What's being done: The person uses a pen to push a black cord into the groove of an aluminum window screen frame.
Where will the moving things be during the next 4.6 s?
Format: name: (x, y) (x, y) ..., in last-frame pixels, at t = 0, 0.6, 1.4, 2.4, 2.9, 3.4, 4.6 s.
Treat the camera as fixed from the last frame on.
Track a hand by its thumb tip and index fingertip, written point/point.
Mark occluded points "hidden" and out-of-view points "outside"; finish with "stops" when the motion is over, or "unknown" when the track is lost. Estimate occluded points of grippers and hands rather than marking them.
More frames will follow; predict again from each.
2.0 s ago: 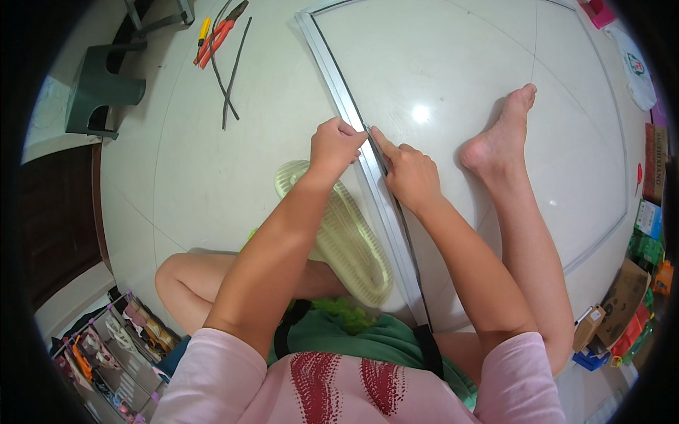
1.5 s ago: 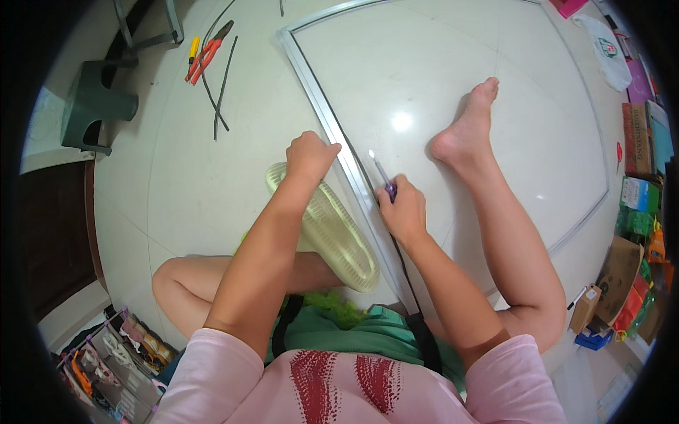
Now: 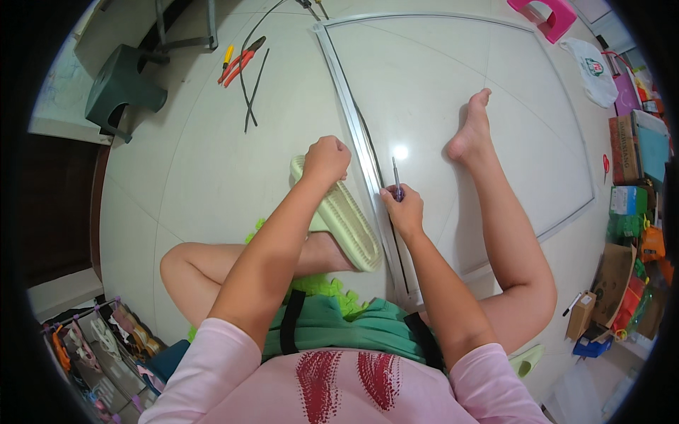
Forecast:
aluminum window screen frame with mesh: (467, 132) (451, 121) (452, 125) (477, 167) (470, 151) (468, 148) (478, 152)
purple pen-like tool: (398, 183) (377, 138) (389, 149) (480, 269) (469, 261) (451, 256) (460, 259)
black cord: (378, 170) (372, 102) (379, 119) (448, 248) stops
left hand: (351, 149)/(342, 157) (356, 139)/(349, 147) (355, 138)/(344, 126) (413, 277)/(407, 262) (413, 248)/(408, 253) (411, 251)/(404, 258) (415, 252)/(410, 259)
right hand: (382, 191)/(390, 195) (366, 144)/(373, 157) (379, 152)/(387, 169) (471, 280)/(472, 279) (449, 257)/(453, 267) (432, 259)/(433, 266) (438, 261)/(441, 270)

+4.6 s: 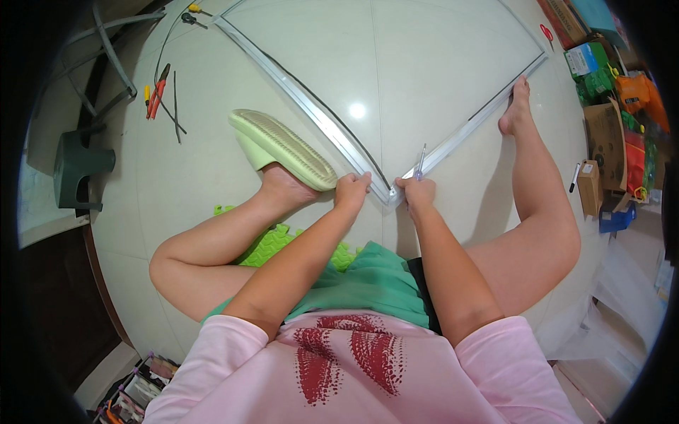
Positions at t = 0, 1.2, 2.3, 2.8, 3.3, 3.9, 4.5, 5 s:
purple pen-like tool: (419, 166) (405, 177) (423, 174) (424, 175) (398, 165) (377, 153) (378, 160) (377, 163)
black cord: (333, 114) (333, 114) (333, 114) (333, 114) (327, 149) (303, 143) (306, 117) (286, 120)
left hand: (369, 177)/(367, 186) (372, 181)/(369, 192) (372, 175)/(367, 189) (372, 194)/(364, 189) (376, 214)/(377, 190) (372, 234)/(377, 205) (370, 210)/(380, 193) (323, 144)/(319, 134)
right hand: (398, 177)/(405, 184) (393, 189)/(403, 196) (405, 181)/(414, 185) (412, 185)/(414, 187) (398, 179)/(404, 181) (369, 172)/(377, 167) (372, 177)/(380, 174) (379, 177)/(384, 176)

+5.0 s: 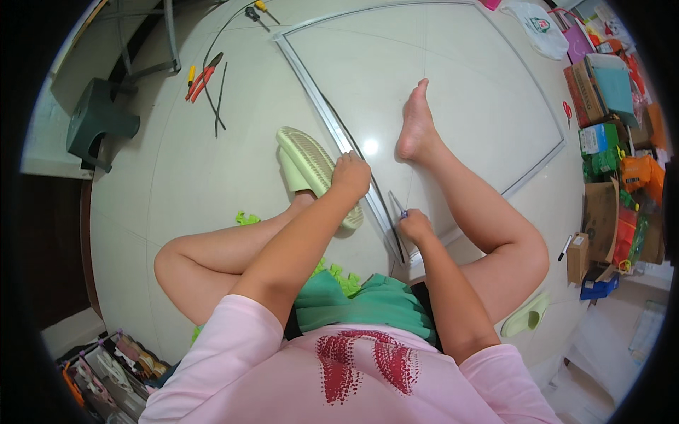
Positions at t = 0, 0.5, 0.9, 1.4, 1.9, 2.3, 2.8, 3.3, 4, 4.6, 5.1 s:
aluminum window screen frame with mesh: (424, 104) (426, 100) (422, 96) (424, 100) (431, 101) (432, 108) (428, 103) (416, 100) (423, 103) (446, 130) (433, 121)
purple pen-like tool: (400, 208) (362, 122) (338, 97) (355, 134) (364, 156) (369, 162) (365, 131) (345, 102) (390, 160) (449, 175) (466, 202)
black cord: (362, 159) (357, 146) (346, 139) (359, 147) (359, 154) (363, 162) (356, 153) (357, 152) (369, 157) (387, 156) (389, 170)
left hand: (358, 179)/(356, 168) (357, 178)/(355, 165) (332, 121)/(315, 124) (347, 142)/(330, 125) (351, 153)/(338, 146) (349, 151)/(337, 143) (328, 132)/(322, 112) (323, 111)/(331, 96) (350, 142)/(357, 123) (326, 122)/(324, 118) (365, 183)/(356, 196)
right hand: (399, 220)/(403, 221) (354, 132)/(358, 133) (329, 106)/(341, 109) (349, 146)/(361, 148) (361, 174)/(368, 168) (367, 178)/(370, 170) (353, 145)/(362, 151) (338, 115)/(347, 121) (376, 172)/(392, 171) (440, 175)/(431, 190) (464, 209)/(464, 216)

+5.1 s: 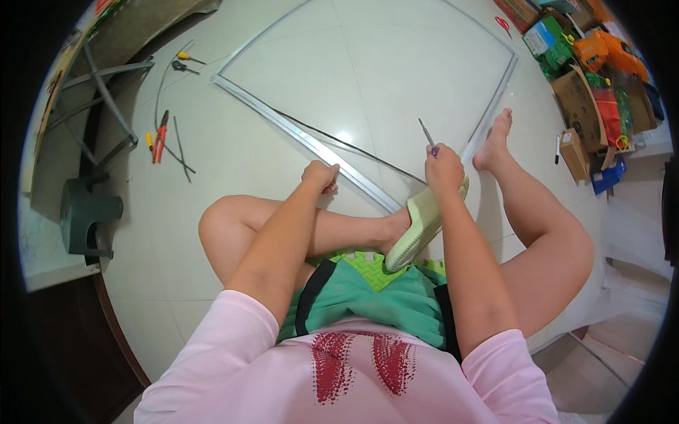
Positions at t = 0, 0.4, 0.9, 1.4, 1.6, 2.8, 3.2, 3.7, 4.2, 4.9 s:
aluminum window screen frame with mesh: (371, 85) (368, 71) (363, 70) (356, 74) (354, 73) (352, 69) (355, 71) (358, 71) (354, 72) (348, 68)
purple pen-like tool: (430, 141) (408, 131) (328, 94) (291, 88) (295, 88) (276, 88) (293, 91) (296, 90) (298, 91) (299, 99)
black cord: (350, 145) (346, 117) (320, 112) (320, 113) (318, 114) (308, 110) (311, 113) (312, 119) (312, 118) (305, 114)
left hand: (335, 166)/(331, 181) (327, 138)/(326, 149) (296, 116)/(295, 130) (291, 104)/(290, 117) (292, 108)/(292, 119) (293, 111)/(291, 119) (291, 108)/(291, 117) (296, 110)/(294, 119) (288, 102)/(284, 98) (292, 105)/(284, 98)
right hand: (431, 147)/(435, 155) (408, 138)/(415, 147) (321, 106)/(326, 107) (291, 98)/(300, 99) (292, 100)/(303, 102) (279, 92)/(274, 89) (292, 99)/(291, 99) (296, 104)/(304, 106) (299, 107)/(309, 106) (306, 100)/(311, 104)

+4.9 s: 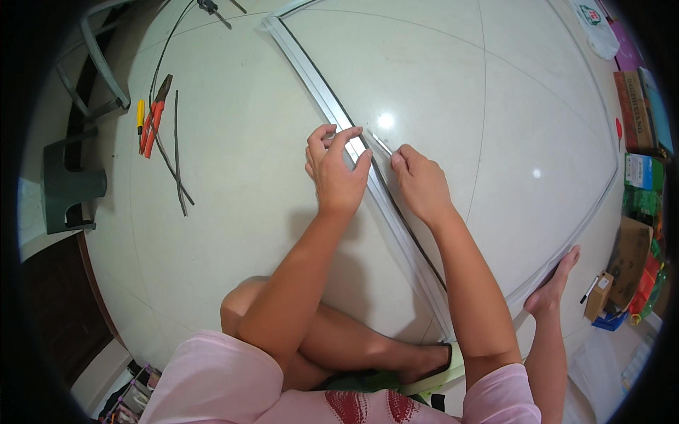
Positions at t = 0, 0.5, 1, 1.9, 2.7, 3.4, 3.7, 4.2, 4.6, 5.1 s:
aluminum window screen frame with mesh: (474, 134) (473, 134) (473, 134) (474, 137) (472, 140) (476, 143) (477, 145) (478, 147) (475, 146) (484, 158)
purple pen-like tool: (383, 146) (379, 154) (378, 153) (378, 164) (378, 172) (382, 173) (381, 176) (387, 183) (385, 182) (426, 187)
black cord: (383, 182) (387, 186) (386, 186) (382, 180) (380, 180) (388, 190) (386, 187) (390, 196) (390, 196) (402, 205)
left hand: (368, 154)/(359, 135) (369, 153)/(357, 132) (365, 154)/(352, 132) (364, 154)/(351, 132) (362, 155)/(345, 130) (362, 154)/(345, 129) (361, 158)/(346, 130) (362, 162)/(338, 133) (363, 161)/(333, 131) (371, 183)/(349, 188)
right hand: (394, 159)/(396, 162) (389, 167)/(378, 142) (389, 164)/(376, 142) (388, 173)/(372, 141) (392, 184)/(373, 151) (397, 187)/(379, 156) (398, 189)/(378, 155) (404, 197)/(383, 161) (402, 199)/(383, 162) (421, 201)/(420, 183)

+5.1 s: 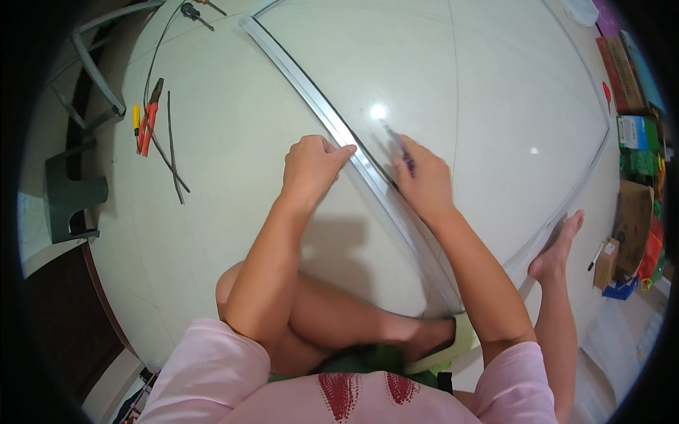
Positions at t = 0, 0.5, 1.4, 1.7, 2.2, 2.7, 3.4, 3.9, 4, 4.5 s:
aluminum window screen frame with mesh: (456, 117) (455, 127) (454, 101) (442, 96) (440, 90) (445, 93) stops
purple pen-like tool: (403, 152) (448, 240) (364, 105) (341, 88) (343, 91) (347, 101) (350, 108) stops
black cord: (382, 172) (399, 184) (358, 167) (355, 158) (352, 155) (358, 154) stops
left hand: (349, 154)/(329, 161) (370, 164)/(361, 177) (328, 121)/(315, 125) (324, 122)/(299, 107) (322, 114)/(302, 107) (329, 115)/(325, 131) (326, 118)/(324, 134) (331, 119)/(321, 135) (333, 119)/(321, 136) (340, 120)/(325, 136)
right hand: (400, 166)/(397, 149) (439, 248)/(448, 250) (353, 122)/(361, 128) (328, 105)/(340, 114) (333, 110)/(344, 121) (358, 118)/(344, 103) (357, 111)/(366, 129) (359, 113)/(368, 126) stops

